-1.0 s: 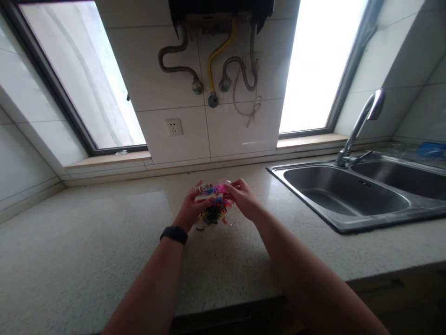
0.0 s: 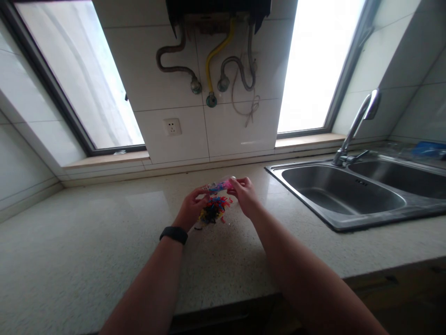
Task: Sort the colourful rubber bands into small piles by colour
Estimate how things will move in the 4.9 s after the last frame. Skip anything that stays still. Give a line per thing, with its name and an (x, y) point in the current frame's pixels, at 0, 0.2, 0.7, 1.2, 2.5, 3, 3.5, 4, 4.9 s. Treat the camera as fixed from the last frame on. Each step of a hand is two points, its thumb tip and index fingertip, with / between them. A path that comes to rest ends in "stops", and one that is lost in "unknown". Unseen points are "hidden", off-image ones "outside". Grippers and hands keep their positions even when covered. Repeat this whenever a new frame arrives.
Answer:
left hand: (210, 195)/(211, 193) (208, 196)/(207, 192) (206, 193)/(209, 187) (217, 205)/(217, 191) (211, 199)/(206, 196) stops

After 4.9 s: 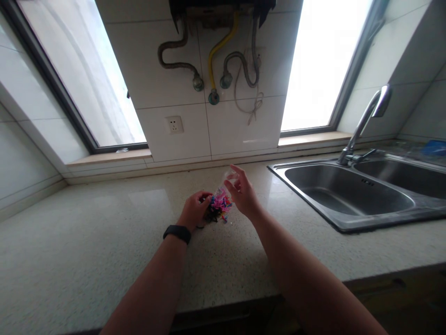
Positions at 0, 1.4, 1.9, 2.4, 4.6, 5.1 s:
left hand: (211, 197)/(213, 196) (216, 198)/(218, 194) (212, 198)/(213, 195) (211, 199)/(214, 194) (207, 197)/(208, 185) (213, 201)/(212, 189)
right hand: (226, 184)/(230, 168) (234, 176)/(237, 174) (234, 177)/(240, 171) (230, 182)/(235, 167) unknown

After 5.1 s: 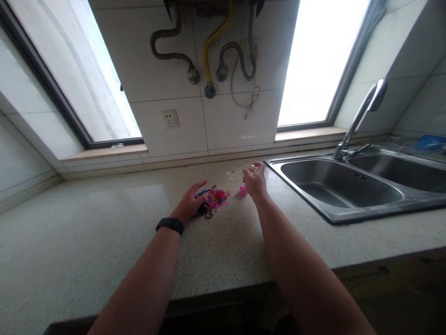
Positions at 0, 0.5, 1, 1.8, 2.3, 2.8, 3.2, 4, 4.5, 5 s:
bunch of colourful rubber bands: (212, 199) (213, 198) (213, 197) (209, 197) (208, 199) (205, 202) (200, 200) (205, 200) stops
left hand: (208, 195)/(208, 183) (216, 209)/(214, 193) (208, 202)/(210, 193) (201, 191)/(202, 179) (203, 186)/(203, 183) (197, 181)/(205, 180) (184, 179)/(197, 179) (183, 178)/(198, 180) (197, 185)/(204, 192) (201, 194)/(206, 192)

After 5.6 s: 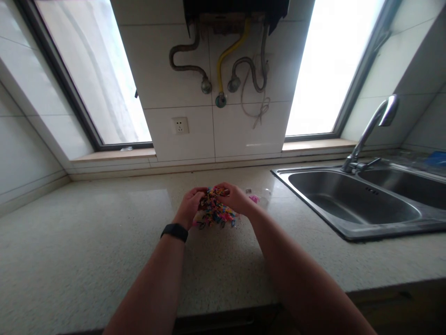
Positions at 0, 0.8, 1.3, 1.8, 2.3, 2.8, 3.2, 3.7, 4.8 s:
left hand: (205, 193)/(209, 191) (203, 198)/(206, 195) (207, 209)/(206, 208) (212, 215)/(215, 207) (206, 194)/(208, 191) (205, 199)/(209, 190) (211, 209)/(211, 194) (209, 209)/(211, 204) (203, 201)/(211, 193)
right hand: (217, 198)/(215, 189) (235, 224)/(231, 209) (225, 212)/(220, 211) (215, 216)/(213, 208) (217, 192)/(218, 194) (220, 195)/(215, 187) (218, 216)/(211, 199) (218, 211)/(212, 204) (220, 202)/(211, 190)

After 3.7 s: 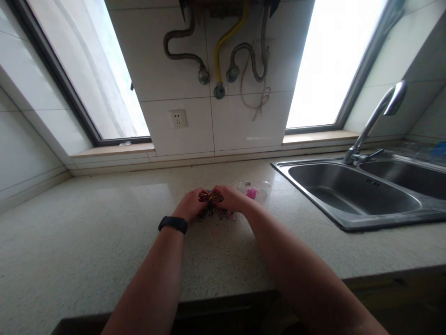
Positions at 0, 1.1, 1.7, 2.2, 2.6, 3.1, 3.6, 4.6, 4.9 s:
left hand: (208, 202)/(210, 197) (202, 194)/(210, 186) (200, 192)/(203, 187) (210, 194)/(211, 195) (276, 301)/(266, 269) (250, 233)/(246, 233) (201, 212)/(200, 195) (206, 193)/(209, 187) (204, 188)/(206, 183)
right hand: (217, 204)/(212, 196) (219, 194)/(210, 183) (220, 192)/(211, 191) (222, 188)/(216, 190) (224, 185)/(218, 186) (224, 188)/(219, 188) (223, 202)/(224, 190) (216, 194)/(213, 189) (213, 190)/(212, 185)

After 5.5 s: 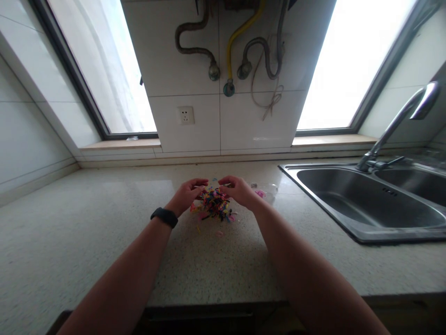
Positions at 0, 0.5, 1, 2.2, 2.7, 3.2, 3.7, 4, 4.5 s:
left hand: (206, 187)/(209, 182) (214, 209)/(216, 191) (213, 196)/(212, 194) (205, 201)/(207, 189) (205, 216)/(205, 193) (212, 209)/(211, 202) (211, 197)/(212, 194) (207, 192)/(213, 189) (208, 190)/(212, 187)
right hand: (220, 188)/(218, 184) (217, 211)/(212, 195) (218, 194)/(218, 190) (220, 216)/(216, 190) (223, 220)/(220, 189) (214, 209)/(214, 201) (215, 192)/(216, 188) (220, 188)/(218, 183) (220, 184)/(219, 180)

